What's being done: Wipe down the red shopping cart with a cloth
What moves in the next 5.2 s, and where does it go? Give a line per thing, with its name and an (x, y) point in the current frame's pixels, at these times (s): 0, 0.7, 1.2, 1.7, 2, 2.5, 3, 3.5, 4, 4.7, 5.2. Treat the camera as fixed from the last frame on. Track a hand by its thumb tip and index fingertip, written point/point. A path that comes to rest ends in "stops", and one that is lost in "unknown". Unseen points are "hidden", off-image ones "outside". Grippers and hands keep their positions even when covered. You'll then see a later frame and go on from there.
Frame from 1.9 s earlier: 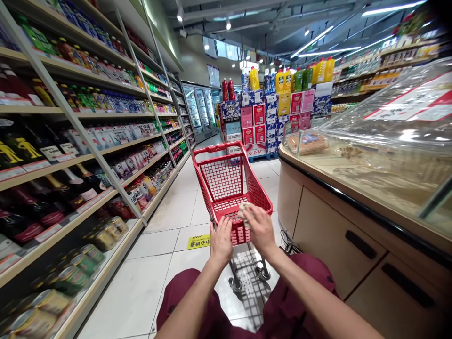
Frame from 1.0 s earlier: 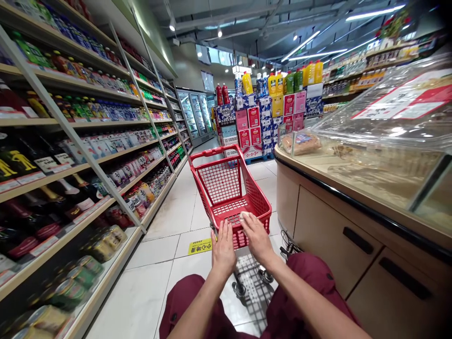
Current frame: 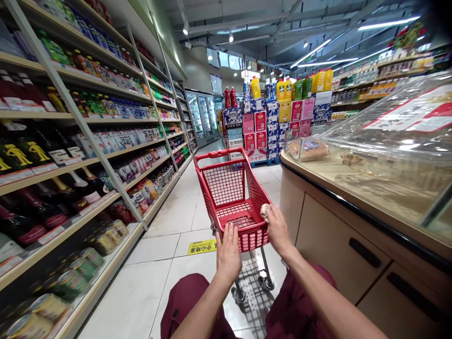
small white cloth: (265, 210) (256, 213) (268, 208) (241, 221) (249, 217) (242, 219) (263, 211) (262, 212) (241, 222) (263, 216) (278, 219)
left hand: (232, 251)/(236, 228) (234, 251)/(237, 227) (236, 251)/(238, 228) (236, 251)/(237, 228) (236, 251)/(237, 228) (236, 250)/(237, 228) (227, 247)/(230, 225) (233, 249)/(235, 227) (231, 245)/(233, 224) (247, 235)/(242, 234) (275, 247)/(265, 243)
right hand: (265, 222)/(258, 210) (261, 223)/(251, 214) (266, 223)/(258, 211) (257, 230)/(246, 217) (259, 228)/(249, 215) (258, 228)/(245, 217) (262, 227)/(253, 213) (266, 226)/(257, 212) (255, 233)/(243, 220) (275, 235)/(262, 217) (288, 233)/(276, 219)

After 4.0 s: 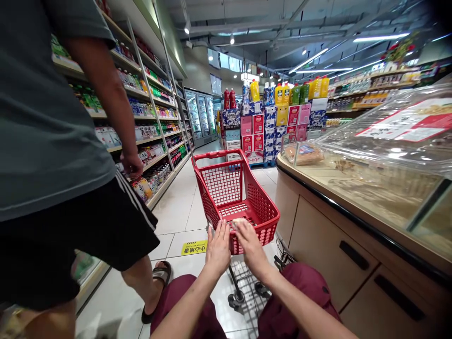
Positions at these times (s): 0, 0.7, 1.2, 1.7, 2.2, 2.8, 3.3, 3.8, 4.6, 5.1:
red shopping cart: (234, 203) (236, 204) (238, 208) (223, 214) (208, 217) (204, 218) (204, 219) (206, 218) (209, 221) (208, 225)
small white cloth: (237, 223) (259, 218) (274, 222) (268, 217) (248, 214) (256, 208) (251, 209) (235, 214) (256, 210) (241, 216)
left hand: (226, 246)/(230, 225) (244, 237)/(238, 235) (270, 249)/(261, 245) (229, 224)/(226, 223) (225, 225)/(221, 224) (212, 225)/(217, 215) (210, 232)/(214, 217) (214, 235)/(216, 219) (187, 237)/(188, 219) (170, 240)/(172, 220)
right hand: (251, 235)/(240, 221) (270, 238)/(258, 219) (284, 235)/(272, 222) (279, 229)/(267, 216) (258, 226)/(247, 211) (255, 217)/(245, 206) (256, 218)/(247, 207) (254, 223)/(244, 210) (257, 221)/(246, 210) (243, 225)/(234, 211)

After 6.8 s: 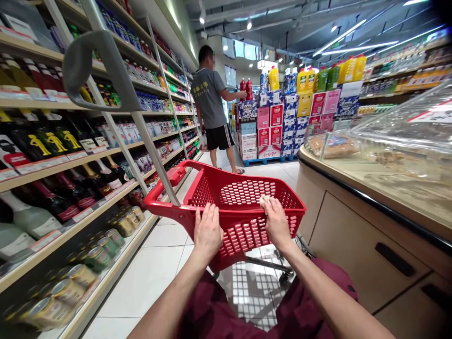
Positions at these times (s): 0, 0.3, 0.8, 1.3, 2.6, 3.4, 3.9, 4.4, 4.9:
red shopping cart: (234, 211) (232, 209) (230, 209) (230, 208) (233, 208) (204, 213) (162, 237) (75, 325) outside
small white cloth: (264, 201) (286, 200) (285, 203) (293, 208) (267, 219) (213, 228) (162, 274) outside hidden
left hand: (220, 227)/(220, 208) (229, 227)/(227, 208) (229, 228)/(225, 208) (229, 229)/(226, 208) (223, 229)/(227, 211) (185, 226)/(185, 227) (137, 268)/(146, 256) outside unknown
right hand: (266, 216)/(253, 200) (284, 216)/(272, 199) (299, 221)/(289, 202) (304, 241)/(294, 224) (279, 235)/(267, 223) (226, 236)/(215, 227) (168, 274)/(154, 274) outside unknown

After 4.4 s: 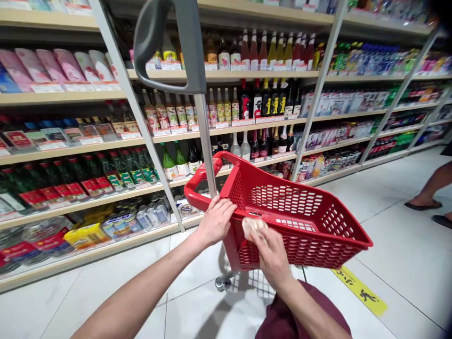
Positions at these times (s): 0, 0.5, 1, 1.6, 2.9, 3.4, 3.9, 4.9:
red shopping cart: (281, 217) (250, 219) (242, 221) (238, 216) (233, 209) (227, 201) (229, 199) (218, 206)
small white cloth: (252, 226) (213, 223) (224, 218) (244, 218) (239, 207) (219, 202) (226, 197) (233, 202)
left hand: (227, 217)/(238, 207) (198, 227)/(212, 208) (196, 233)/(204, 224) (187, 233)/(194, 226) (213, 229)/(218, 213) (208, 225)/(211, 208) (202, 225)/(203, 205) (185, 236)/(187, 213)
right hand: (256, 243)/(245, 232) (227, 230)/(218, 218) (241, 233)/(228, 221) (250, 233)/(238, 220) (259, 226)/(249, 211) (233, 219)/(223, 205) (239, 211)/(230, 198) (247, 220)/(234, 205)

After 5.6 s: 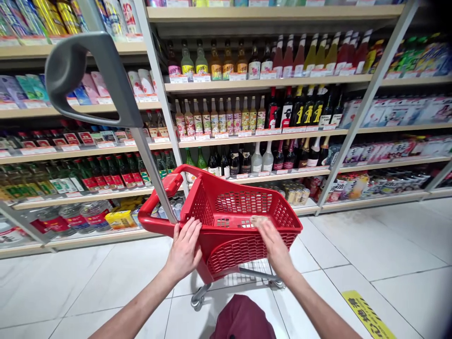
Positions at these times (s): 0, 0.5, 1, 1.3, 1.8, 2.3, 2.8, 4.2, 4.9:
red shopping cart: (230, 224) (232, 224) (239, 223) (239, 224) (234, 222) (233, 221) (230, 220) (232, 220) (234, 223)
small white cloth: (257, 221) (281, 220) (205, 240) (211, 255) (223, 222) (231, 219) (287, 218) (272, 248) (240, 240)
left hand: (197, 246)/(203, 223) (199, 246)/(207, 223) (177, 244)/(192, 225) (180, 245)/(194, 225) (200, 244)/(207, 223) (223, 248)/(226, 225) (236, 248)/(239, 225) (240, 249)/(245, 225) (217, 248)/(221, 225)
right hand: (279, 242)/(265, 224) (280, 241)/(269, 222) (218, 256)/(208, 243) (221, 253)/(210, 244) (236, 238)/(226, 225) (252, 236)/(239, 221) (285, 235)/(273, 217) (284, 257)/(271, 241) (251, 250)/(240, 240)

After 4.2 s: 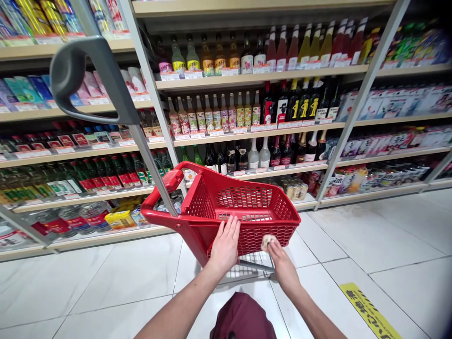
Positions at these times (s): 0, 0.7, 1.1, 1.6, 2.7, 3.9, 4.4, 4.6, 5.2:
red shopping cart: (227, 216) (229, 218) (231, 219) (229, 216) (229, 214) (230, 221) (232, 230) (232, 230) (226, 237)
small white cloth: (268, 242) (235, 235) (218, 249) (199, 205) (250, 212) (259, 223) (203, 225) (229, 226) (141, 229)
left hand: (236, 243)/(240, 220) (212, 243)/(216, 220) (199, 251)/(203, 228) (186, 242)/(189, 219) (231, 241)/(235, 220) (227, 255)/(228, 231) (195, 255)/(201, 231) (188, 261)/(194, 236) (149, 243)/(158, 220)
right hand: (279, 250)/(266, 235) (246, 244)/(236, 235) (226, 243)/(217, 236) (202, 224)/(194, 214) (259, 226)/(251, 215) (272, 240)/(260, 226) (224, 246)/(209, 228) (235, 246)/(222, 229) (156, 235)/(136, 232)

